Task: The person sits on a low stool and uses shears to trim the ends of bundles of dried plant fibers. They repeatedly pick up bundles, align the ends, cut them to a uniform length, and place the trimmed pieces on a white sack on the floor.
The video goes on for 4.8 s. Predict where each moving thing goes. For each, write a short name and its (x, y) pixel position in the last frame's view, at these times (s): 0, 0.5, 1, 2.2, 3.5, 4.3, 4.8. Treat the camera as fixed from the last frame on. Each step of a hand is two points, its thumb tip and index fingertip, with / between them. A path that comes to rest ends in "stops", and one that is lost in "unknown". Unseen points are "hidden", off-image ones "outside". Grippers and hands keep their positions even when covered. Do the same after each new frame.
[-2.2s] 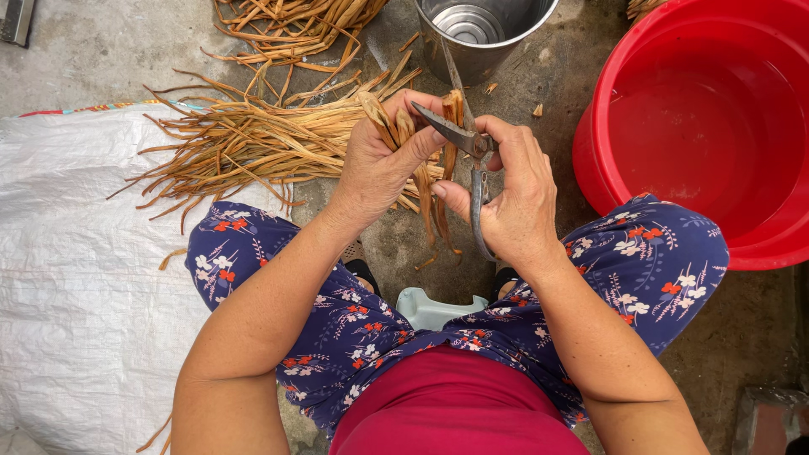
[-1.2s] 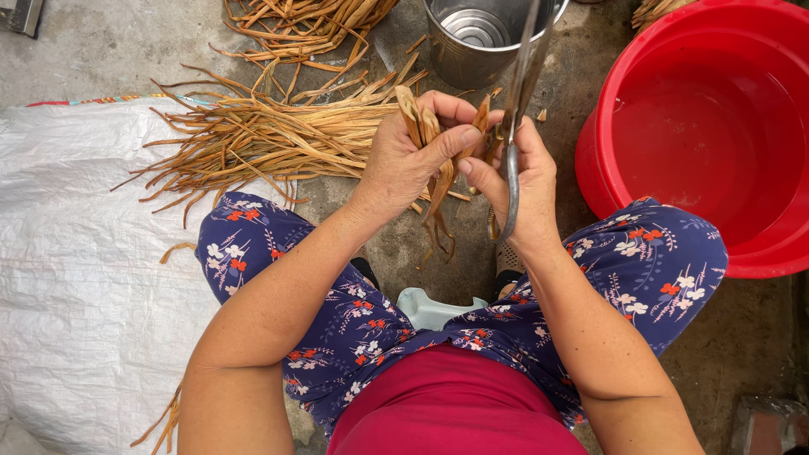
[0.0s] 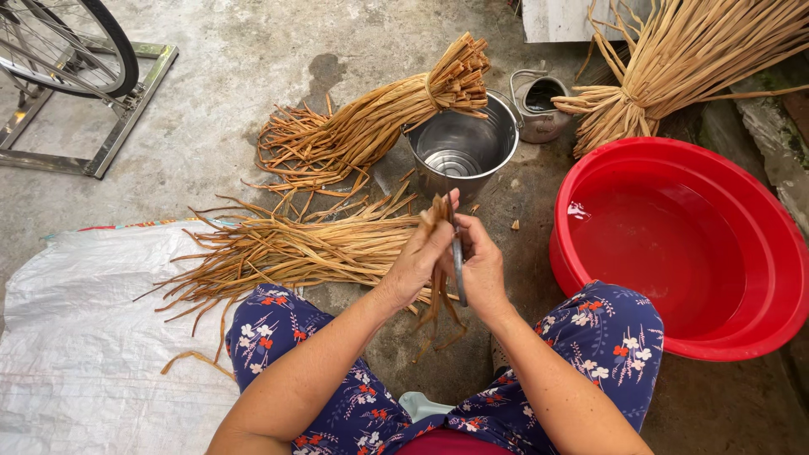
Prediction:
metal shears: (455, 243) (603, 151) (579, 185) (435, 259) (441, 250) (483, 255) (533, 262)
thin bunch of dried plant fibers: (439, 246) (531, 218) (300, 170) (285, 180) (376, 205) hidden hidden
left hand: (453, 231)/(457, 197) (495, 326)/(501, 330) (294, 154)/(311, 147) (249, 166)/(263, 154) (374, 184)/(393, 185) unknown
right hand: (436, 247)/(446, 219) (540, 186)/(560, 160) (548, 203)/(562, 178) (440, 268)/(421, 265) (425, 270)/(431, 248) (461, 263)/(466, 234) unknown

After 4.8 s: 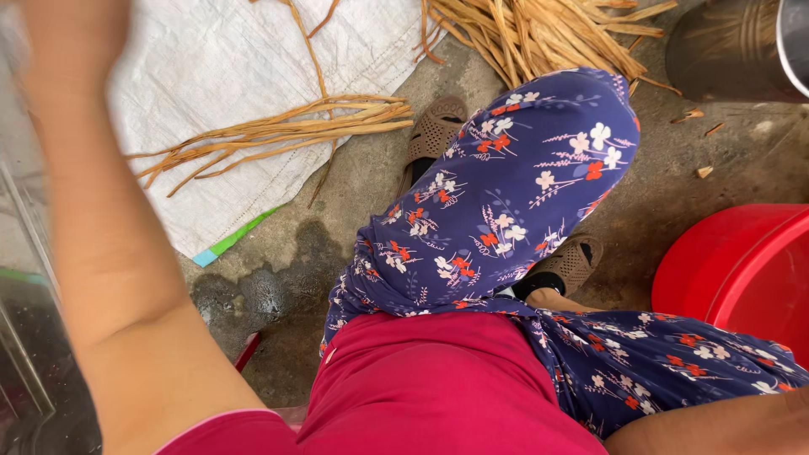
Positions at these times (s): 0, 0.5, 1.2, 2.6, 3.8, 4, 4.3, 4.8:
metal shears: (770, 283) (803, 337) outside outside outside outside outside outside
thick bunch of dried plant fibers: hidden hidden hidden (785, 156) (781, 119) (774, 160) (786, 202) (798, 234)

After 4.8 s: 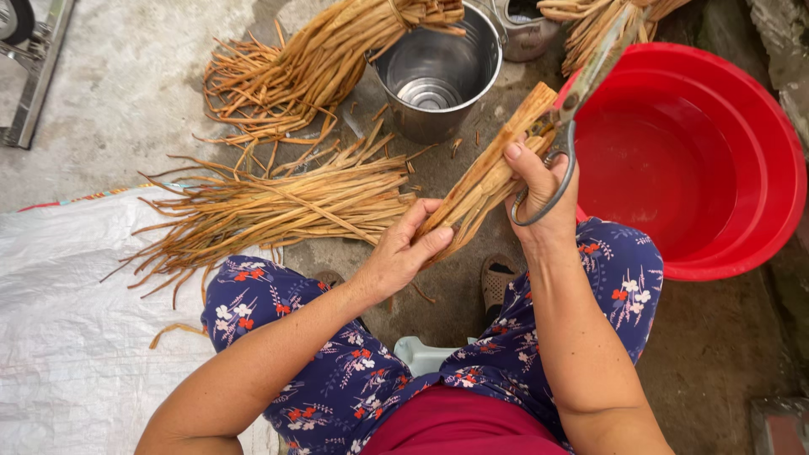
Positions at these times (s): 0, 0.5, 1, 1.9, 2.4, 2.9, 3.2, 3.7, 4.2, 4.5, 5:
metal shears: (565, 114) (542, 110) (500, 129) (500, 145) (507, 152) (507, 161) (461, 167) (428, 190) (432, 196) (500, 185) (488, 165)
thick bunch of dried plant fibers: (480, 183) (465, 206) (447, 205) (408, 189) (410, 198) (419, 196) (376, 184) (367, 190) (375, 189) (388, 190) (425, 196)
left hand: (445, 230)/(449, 213) (437, 232)/(443, 237) (461, 231)/(457, 187) (436, 204)/(431, 184) (441, 209)/(448, 190) (443, 213)/(443, 193) (408, 184)/(406, 168) (393, 175)/(394, 168) (401, 178)/(403, 170) (414, 182)/(412, 170) (456, 228)/(441, 183)
right hand: (513, 143)/(529, 115) (495, 168)/(513, 101) (455, 185)/(470, 128) (450, 194)/(476, 143) (461, 194)/(476, 144) (450, 197)/(479, 150) (423, 221)/(453, 150) (404, 244)/(429, 179) (408, 230)/(425, 185) (437, 208)/(463, 175) (433, 202)/(462, 164)

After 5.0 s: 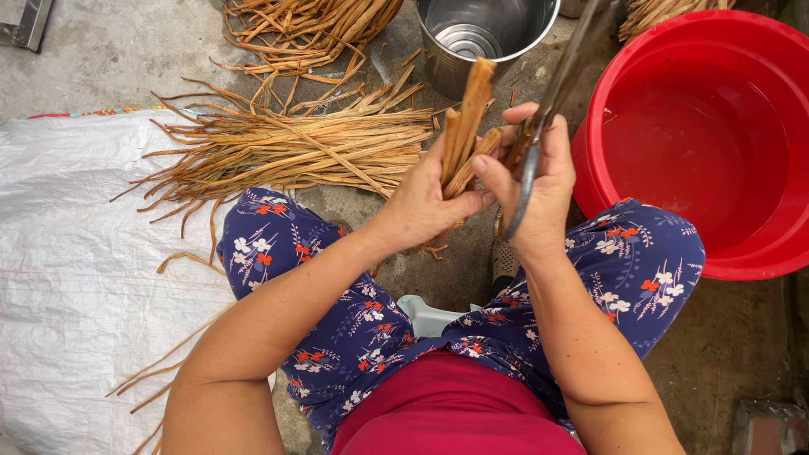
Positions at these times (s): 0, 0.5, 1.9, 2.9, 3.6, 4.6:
metal shears: (538, 124) (556, 127) (470, 153) (523, 122) (553, 115) (485, 137)
thick bunch of dried plant fibers: (461, 152) (446, 160) (413, 145) (445, 151) (465, 160) (405, 122)
left hand: (490, 191)/(480, 139) (474, 183)/(470, 159) (445, 140)/(447, 130) (455, 154)/(473, 124) (477, 181)/(478, 145) (442, 134)/(447, 118)
right hand: (470, 159)/(509, 120) (481, 167)/(520, 118) (431, 195)/(465, 145) (471, 156)/(501, 121) (488, 148)/(527, 108) (447, 184)/(486, 121)

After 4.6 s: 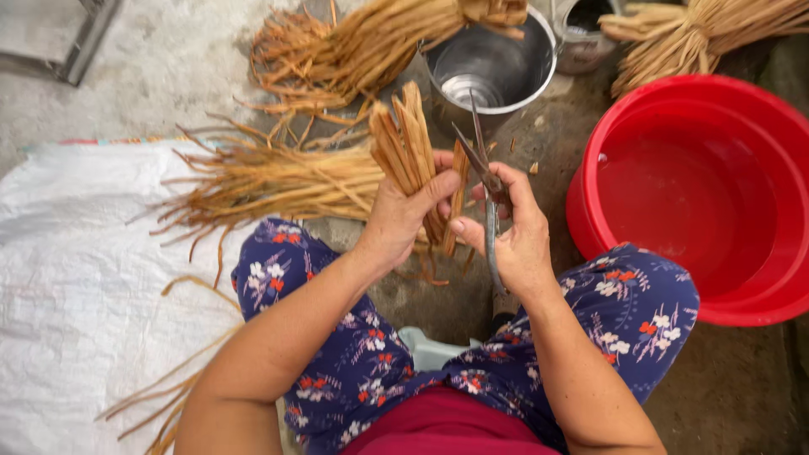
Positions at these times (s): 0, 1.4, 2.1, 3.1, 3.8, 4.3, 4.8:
metal shears: (489, 181) (505, 185) (566, 169) (473, 197) (474, 206) (558, 182) (521, 191)
thick bunch of dried plant fibers: (417, 164) (432, 189) (473, 205) (414, 180) (420, 181) (448, 201) (460, 200)
left hand: (451, 177)/(455, 162) (460, 192)/(471, 180) (487, 232)/(483, 203) (444, 187)/(442, 175) (451, 188)/(450, 178) (462, 205)/(470, 202) (482, 233)/(468, 183)
right hand: (453, 222)/(490, 167) (463, 204)/(486, 177) (497, 198)/(531, 163) (435, 238)/(472, 185) (441, 227)/(460, 196) (500, 200)/(532, 166) (469, 218)/(493, 180)

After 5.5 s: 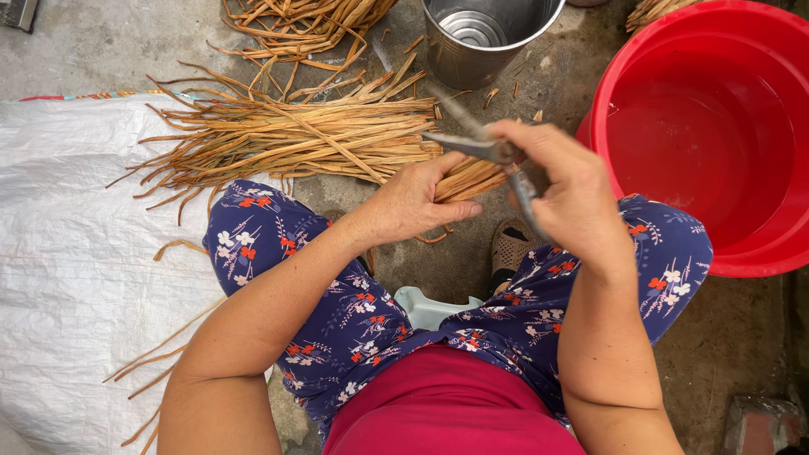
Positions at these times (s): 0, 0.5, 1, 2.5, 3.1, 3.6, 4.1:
metal shears: (503, 152) (522, 113) (662, 86) (425, 180) (435, 149) (429, 150) (462, 144)
thick bunch of dried plant fibers: (461, 181) (458, 152) (528, 161) (270, 60) (295, 67) (303, 70) (306, 71)
left hand: (480, 210)/(476, 177) (480, 174)/(460, 98) (482, 231)/(490, 200) (184, 47)/(211, 40) (233, 47)/(265, 42) (238, 47)/(272, 43) (238, 47)/(271, 45)
right hand: (521, 178)/(504, 119) (468, 171)/(515, 85) (579, 127)/(624, 86) (407, 229)/(418, 172) (408, 198)/(437, 139) (404, 200)/(432, 139) (435, 182)/(444, 145)

